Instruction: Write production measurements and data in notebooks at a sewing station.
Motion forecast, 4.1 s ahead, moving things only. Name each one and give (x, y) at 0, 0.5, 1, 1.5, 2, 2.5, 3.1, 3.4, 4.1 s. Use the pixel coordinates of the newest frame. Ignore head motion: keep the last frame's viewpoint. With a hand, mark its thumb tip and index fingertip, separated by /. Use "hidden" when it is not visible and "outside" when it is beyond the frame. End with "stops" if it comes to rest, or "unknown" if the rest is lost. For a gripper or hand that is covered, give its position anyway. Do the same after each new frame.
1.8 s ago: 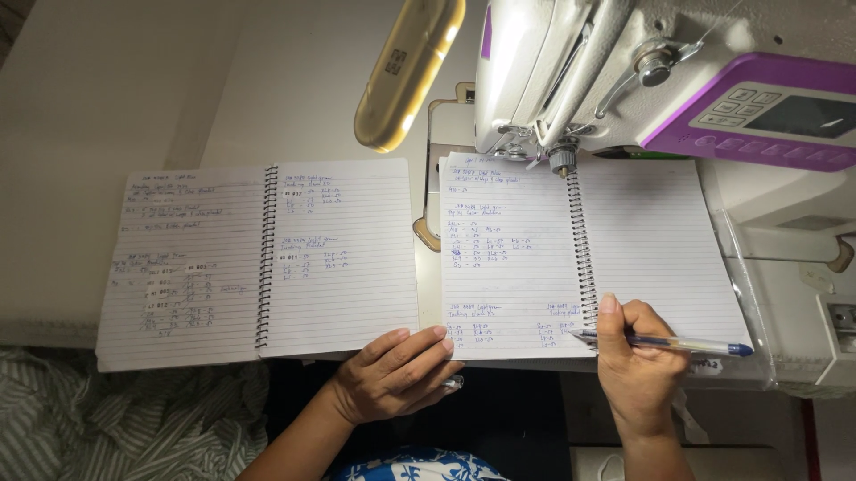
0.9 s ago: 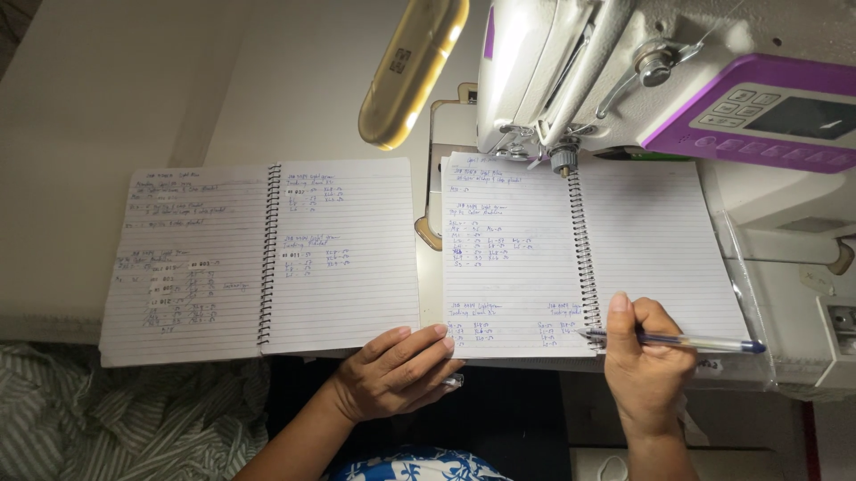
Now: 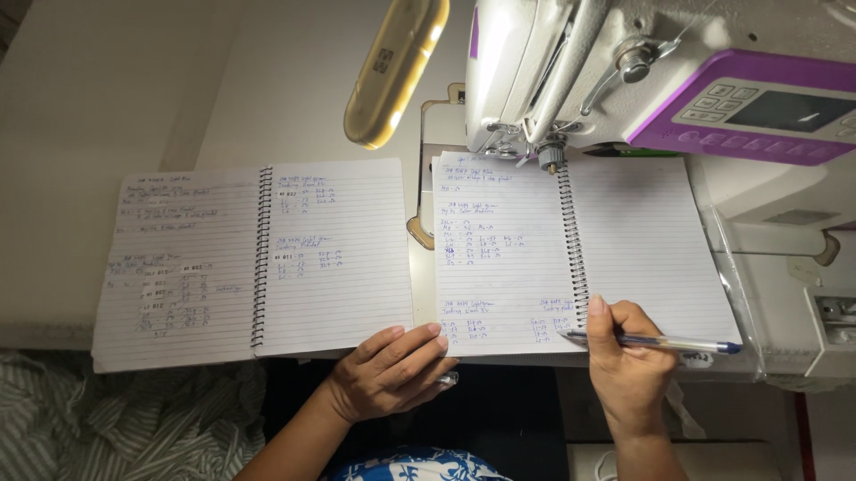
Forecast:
blue ballpoint pen: (655, 342) (649, 341) (656, 343) (663, 341) (668, 340) (660, 344) (665, 338) (684, 326) (614, 328)
pen cap: (447, 378) (447, 378) (447, 380) (448, 379) (446, 379) (448, 379) (448, 377) (441, 388) (393, 392)
left hand: (445, 379)/(456, 358) (444, 380)/(456, 356) (445, 378)/(456, 357) (444, 380)/(457, 356) (447, 380)/(456, 357) (445, 378)/(456, 357) (443, 380)/(455, 356) (447, 390)/(450, 365) (406, 400)/(400, 365)
right hand: (597, 302)/(601, 342) (594, 302)/(604, 350) (603, 302)/(608, 349) (609, 300)/(613, 347) (614, 300)/(616, 343) (606, 302)/(614, 352) (611, 301)/(615, 342) (646, 290)/(625, 334) (591, 303)/(568, 332)

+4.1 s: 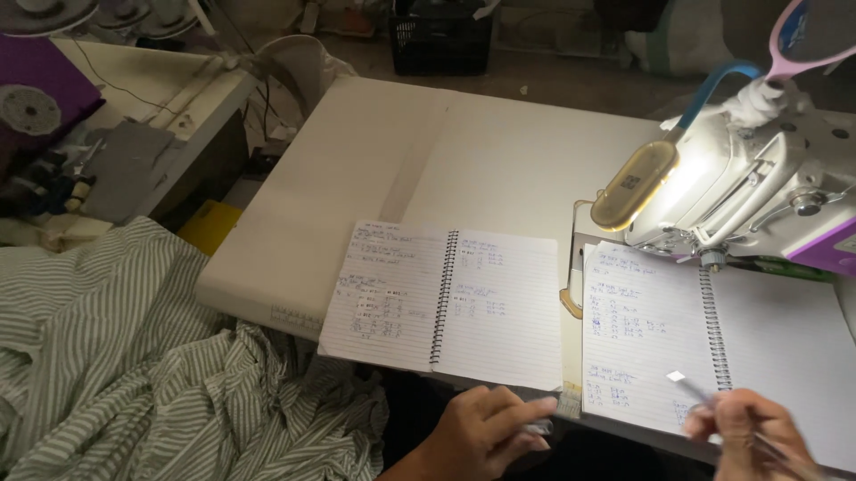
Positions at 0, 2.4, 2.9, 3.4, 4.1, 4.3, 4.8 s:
blue ballpoint pen: (752, 430) hidden hidden outside outside outside outside
pen cap: (538, 428) hidden hidden outside (774, 465) (779, 431) (765, 436)

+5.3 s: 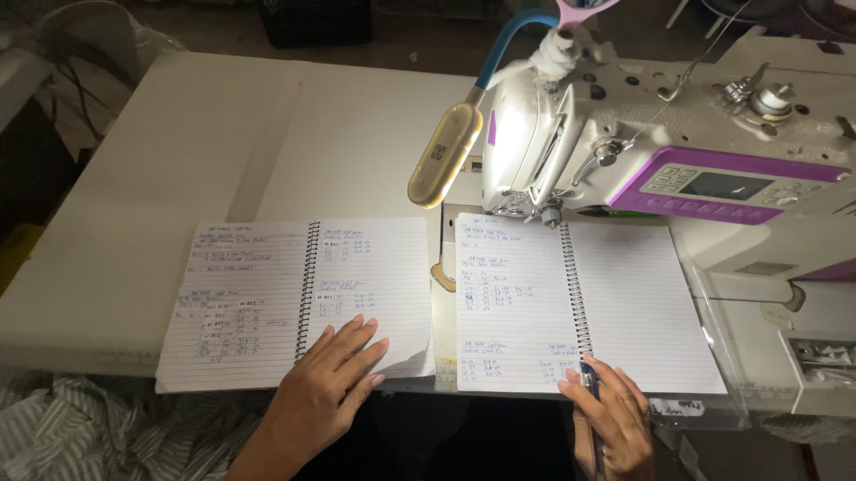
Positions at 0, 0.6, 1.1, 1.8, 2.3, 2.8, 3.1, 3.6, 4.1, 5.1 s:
blue ballpoint pen: (594, 425) (589, 421) (628, 425) (609, 419) (605, 419) (602, 416) (600, 415) (599, 408) (602, 391) (589, 396)
pen cap: (588, 379) (583, 375) (628, 373) (608, 373) (605, 373) (601, 372) (600, 370) (600, 368) (603, 363) (589, 363)
left hand: (377, 377)/(385, 342) (370, 376)/(385, 343) (369, 374)/(383, 341) (369, 373)/(382, 342) (368, 373)/(381, 342) (370, 372)/(383, 342) (368, 373)/(381, 342) (369, 374)/(384, 342) (363, 371)/(377, 352) (364, 373)/(374, 359)
right hand: (578, 392)/(562, 387) (575, 390)/(559, 379) (604, 390)/(610, 379) (592, 385)/(586, 376) (587, 389)/(583, 376) (584, 388)/(580, 372) (582, 390)/(578, 373) (576, 383)/(578, 372) (577, 386)/(577, 365) (568, 384)/(567, 365)

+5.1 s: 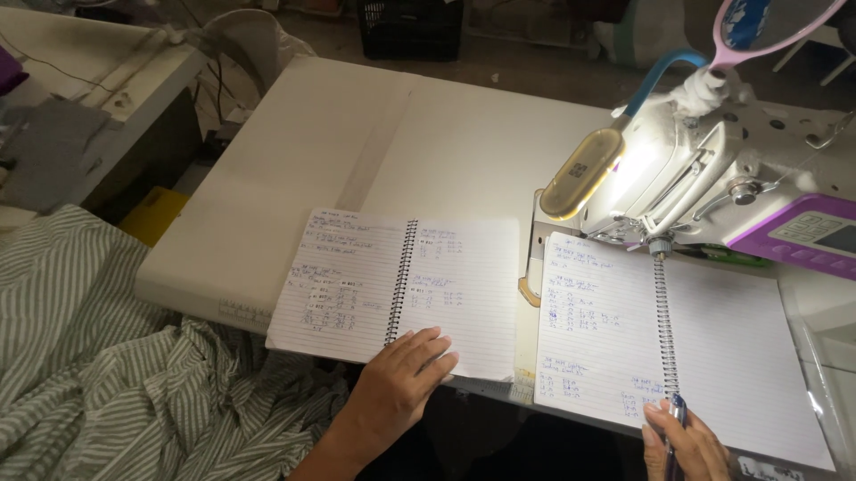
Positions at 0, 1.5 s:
pen cap: (678, 410) (696, 413)
left hand: (441, 371)/(453, 359) (523, 399)/(547, 349)

